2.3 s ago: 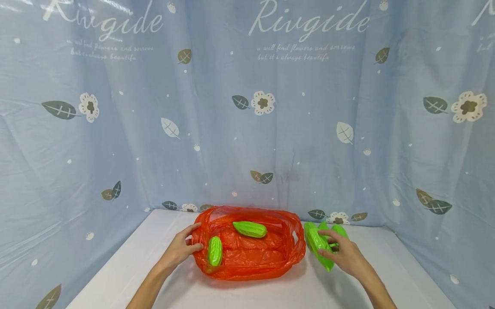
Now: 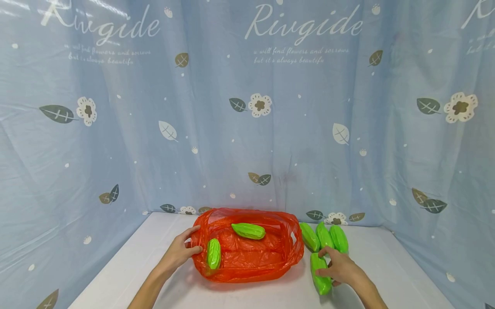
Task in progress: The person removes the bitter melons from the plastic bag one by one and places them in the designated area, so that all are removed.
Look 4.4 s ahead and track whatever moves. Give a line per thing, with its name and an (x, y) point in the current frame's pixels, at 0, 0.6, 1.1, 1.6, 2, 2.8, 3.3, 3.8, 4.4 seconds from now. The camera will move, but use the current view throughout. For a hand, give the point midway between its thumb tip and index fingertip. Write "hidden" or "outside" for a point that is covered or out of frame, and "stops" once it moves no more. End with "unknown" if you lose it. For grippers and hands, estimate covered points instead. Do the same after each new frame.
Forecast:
right hand: (316, 270) (318, 270) (320, 266) (322, 262) (321, 257) (313, 256) (305, 257) (295, 258) (274, 255)

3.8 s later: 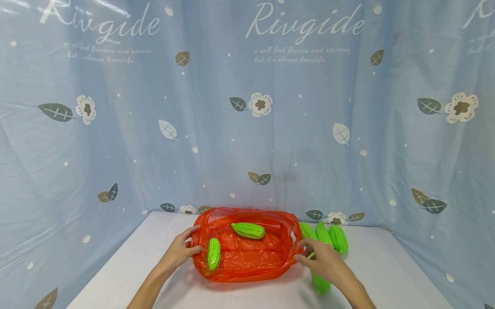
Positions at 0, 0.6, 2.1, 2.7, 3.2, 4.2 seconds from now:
right hand: (295, 258) (274, 254) (247, 249) (247, 240) (246, 234) (246, 235)

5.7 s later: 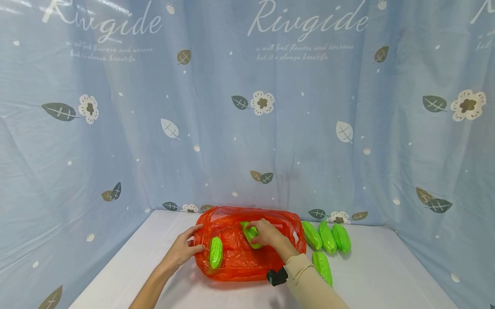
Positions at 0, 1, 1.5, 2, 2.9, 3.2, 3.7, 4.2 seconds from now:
green bitter melon: (251, 234) (252, 235) (254, 238) (254, 237) (260, 234) (263, 233) (271, 235) (282, 238)
right hand: (246, 239) (246, 238) (247, 237) (248, 236) (253, 234) (256, 233) (265, 236) (276, 238)

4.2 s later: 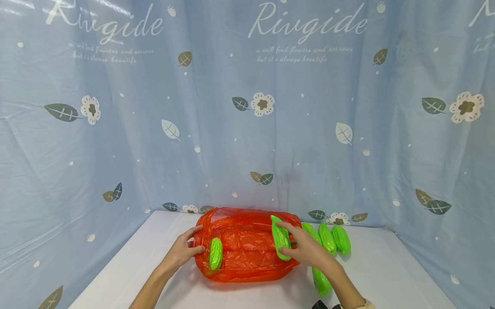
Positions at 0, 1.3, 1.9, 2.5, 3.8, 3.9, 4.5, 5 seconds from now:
green bitter melon: (282, 239) (314, 249) (325, 251) (334, 255) (345, 274) (345, 275) (342, 276) (341, 276)
right hand: (276, 238) (308, 249) (320, 250) (331, 254) (339, 270) stops

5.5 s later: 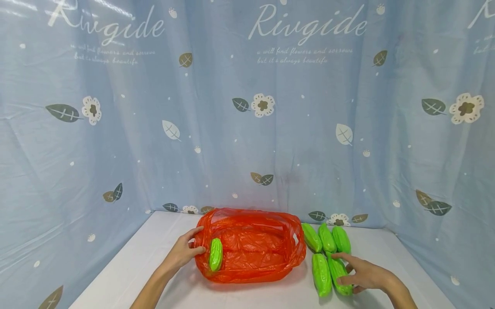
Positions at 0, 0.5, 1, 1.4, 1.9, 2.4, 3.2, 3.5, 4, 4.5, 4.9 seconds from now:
right hand: (335, 271) (336, 271) (336, 268) (338, 259) (330, 254) (312, 253) (273, 236) (266, 239) (251, 245) (242, 251) (233, 250)

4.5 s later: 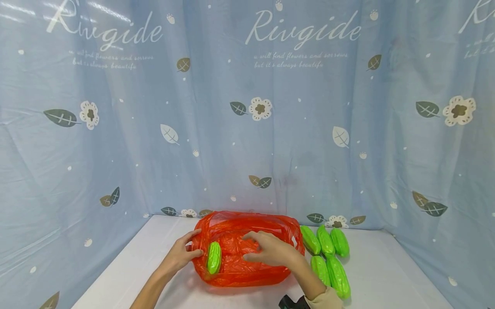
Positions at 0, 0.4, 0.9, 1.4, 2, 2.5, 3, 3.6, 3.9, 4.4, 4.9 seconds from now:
right hand: (240, 253) (232, 253) (228, 257) (225, 258) (219, 254) (215, 249) (210, 253) (207, 253) (208, 254) (208, 255) (212, 254)

